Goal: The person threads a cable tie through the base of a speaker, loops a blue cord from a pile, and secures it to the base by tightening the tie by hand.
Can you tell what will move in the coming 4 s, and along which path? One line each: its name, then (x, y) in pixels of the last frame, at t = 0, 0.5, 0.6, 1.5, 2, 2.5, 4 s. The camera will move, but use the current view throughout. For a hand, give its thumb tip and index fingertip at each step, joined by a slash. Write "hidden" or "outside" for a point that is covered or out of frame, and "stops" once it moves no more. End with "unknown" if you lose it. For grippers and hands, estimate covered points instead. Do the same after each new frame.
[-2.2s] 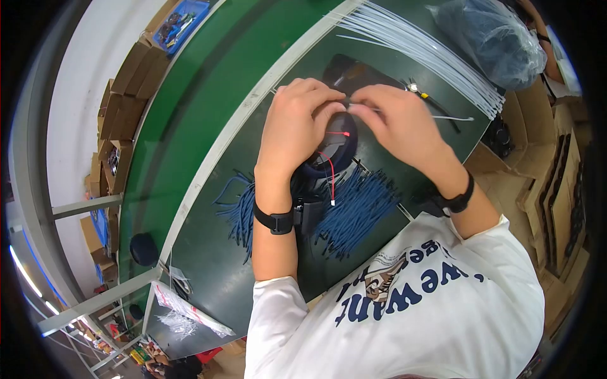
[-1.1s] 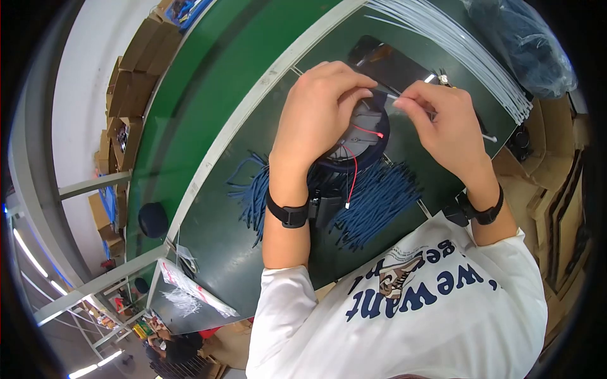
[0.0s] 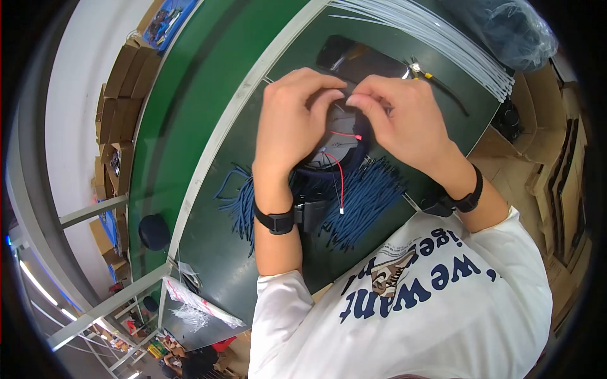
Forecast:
navy fabric round speaker: (337, 135) (340, 136) (341, 137) (338, 140) (334, 138) (321, 126) (309, 121)
white cable tie: (348, 98) (362, 94) (357, 90) (362, 91) (363, 91) (373, 123) (362, 139)
left hand: (333, 92)/(339, 84) (336, 93)/(340, 85) (338, 94)/(339, 87) (332, 96)/(334, 87) (338, 102)/(334, 82) (372, 146)/(372, 138) (347, 139)/(343, 137)
right hand: (355, 100)/(363, 101) (366, 93)/(373, 94) (359, 89)/(366, 90) (360, 91)/(364, 91) (363, 92)/(361, 89) (390, 136)/(381, 128) (397, 126)/(400, 124)

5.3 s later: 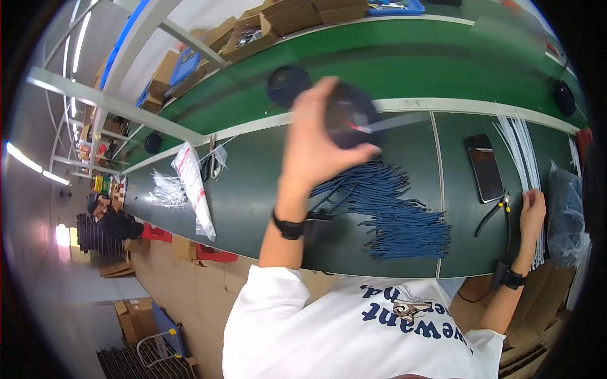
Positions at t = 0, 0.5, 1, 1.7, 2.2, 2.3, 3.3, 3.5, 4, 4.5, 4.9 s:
navy fabric round speaker: (347, 118) (255, 169) (240, 164) stops
navy fabric round speaker: (287, 86) (287, 86) (331, 75) (461, 153) (458, 166) (464, 180) (462, 181) (461, 183) (460, 188) stops
white cable tie: (384, 124) (249, 139) (250, 141) stops
white cable tie: hidden (547, 163) (557, 175) (514, 202) (506, 201) (504, 209) (491, 209) (492, 207) (520, 228) (489, 189) (483, 182)
left hand: (366, 150)/(331, 83) (274, 147)/(229, 112) (334, 83)/(313, 52) (438, 148)/(438, 110) (457, 143)/(461, 125) (467, 162)/(475, 152) (472, 163)/(472, 158) (472, 167)/(475, 162) (475, 173)/(480, 167) (475, 171)/(479, 166) (478, 176)/(480, 172)
right hand: (528, 193)/(530, 192) (549, 194)/(550, 184) (560, 202)/(560, 197) (516, 225)/(514, 212) (507, 215)/(508, 205) (505, 220)/(506, 211) (493, 223)/(494, 217) (493, 218)/(494, 212) (485, 191)/(487, 186) (490, 195)/(494, 199) (488, 191)/(491, 195)

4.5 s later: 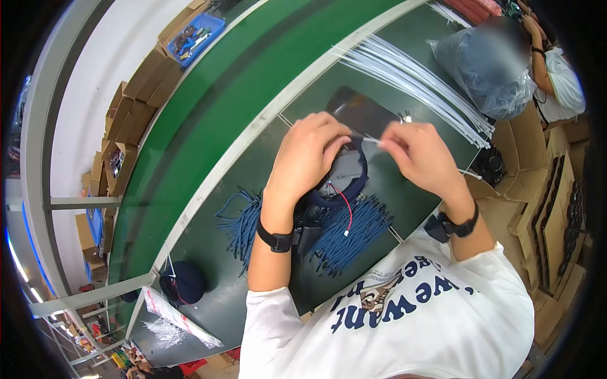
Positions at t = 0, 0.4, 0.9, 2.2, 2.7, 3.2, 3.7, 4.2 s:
navy fabric round speaker: (339, 172) (340, 175) (342, 175) (350, 169) (333, 158) stops
white cable tie: (375, 141) (362, 142) (379, 146) (372, 142) (378, 160) stops
left hand: (345, 141)/(345, 132) (352, 142)/(351, 136) (351, 143)/(350, 135) (361, 153)/(355, 135) (372, 182)/(372, 174) (375, 183)/(374, 172) (372, 182)/(372, 174) (372, 184)/(372, 177)
right hand: (379, 146)/(387, 144) (374, 146)/(380, 144) (381, 151)/(389, 151) (378, 147)/(378, 137) (389, 173)/(383, 167) (385, 177)/(380, 170) (389, 170)/(381, 164) (386, 172)/(378, 166)

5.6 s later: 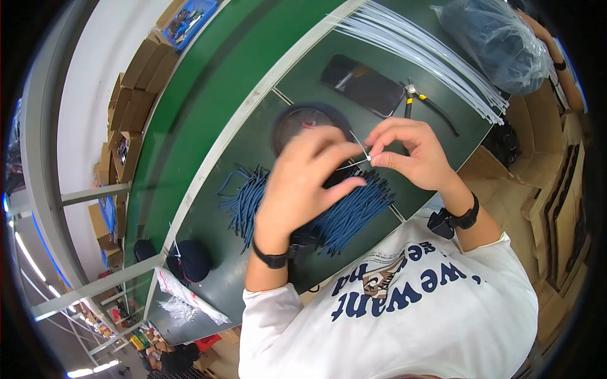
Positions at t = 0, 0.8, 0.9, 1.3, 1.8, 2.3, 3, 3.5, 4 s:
white cable tie: (363, 152) (369, 151) (363, 153) (366, 143) (367, 147) (372, 156) (373, 156) (368, 173) (365, 176)
left hand: (348, 178)/(351, 148) (351, 155)/(348, 145) (345, 148)/(334, 119) (347, 160)/(346, 140) (335, 179)/(273, 111) (333, 175)/(293, 101) (341, 182)/(286, 105) (336, 179)/(294, 108) (314, 170)/(275, 110)
right hand: (376, 160)/(376, 156) (386, 145)/(392, 143) (386, 146)/(393, 145) (386, 138)/(393, 135) (382, 124)/(358, 87) (349, 177)/(327, 89) (362, 159)/(320, 91) (363, 166)/(315, 102) (358, 172)/(327, 92)

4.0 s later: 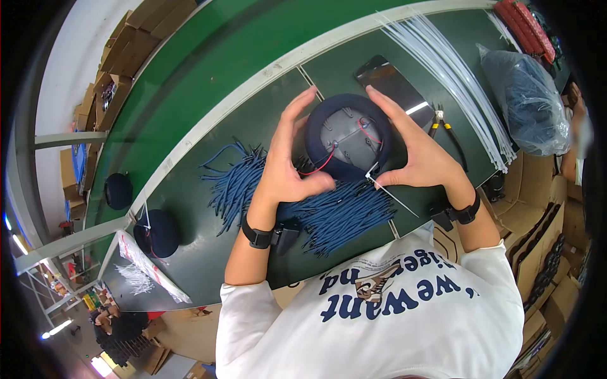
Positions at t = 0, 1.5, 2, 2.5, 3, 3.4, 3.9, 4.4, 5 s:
white cable tie: (387, 191) (381, 194) (377, 198) (376, 200) (371, 203) (372, 206) (371, 201) (370, 203) (379, 185)
left hand: (337, 172)/(310, 93) (331, 136)/(331, 105) (349, 182)/(325, 100) (351, 191)/(327, 101) (355, 191)/(337, 108) (355, 185)/(343, 109) (327, 155)/(333, 106) (340, 165)/(336, 129) (356, 185)/(363, 178)
right hand: (376, 183)/(371, 93) (373, 138)/(356, 93) (377, 157)/(367, 100) (368, 187)/(366, 100) (368, 191)/(366, 104) (371, 185)/(359, 113) (371, 149)/(359, 102) (371, 174)/(376, 160) (385, 187)/(395, 186)

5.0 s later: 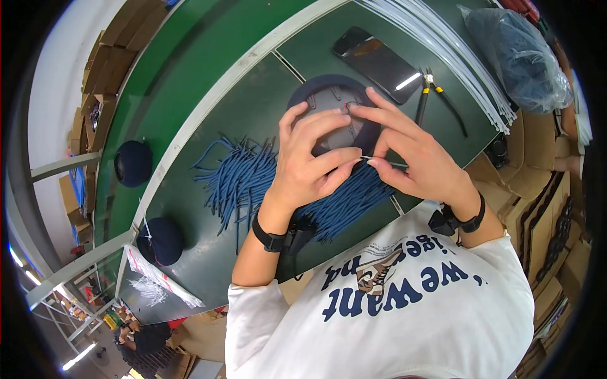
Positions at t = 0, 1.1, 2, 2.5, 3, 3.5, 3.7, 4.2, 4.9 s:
navy fabric round speaker: (334, 114) (330, 115) (330, 115) (330, 115) (371, 136) (371, 133) (363, 127) (349, 120) (340, 113)
white cable tie: (372, 159) (379, 173) (379, 173) (400, 167) (420, 160) (459, 128) (443, 119) (435, 104) (418, 85)
blue cord: hidden (320, 192) (364, 150) (353, 151) (449, 134) (422, 162) (412, 168) (406, 163) (404, 170)
left hand: (349, 163)/(354, 154) (314, 200)/(312, 192) (358, 160)/(351, 147) (356, 167)/(337, 129) (361, 188)/(352, 105) (372, 178)/(364, 109) (368, 164)/(364, 123) (363, 153)/(349, 136) (361, 148)/(346, 133)
right hand: (379, 160)/(389, 159) (339, 203)/(330, 190) (377, 156)/(377, 144) (361, 159)/(362, 146) (423, 126)/(419, 114) (402, 160)/(402, 153) (394, 165)/(392, 156) (382, 157)/(379, 150) (383, 153)/(377, 142)

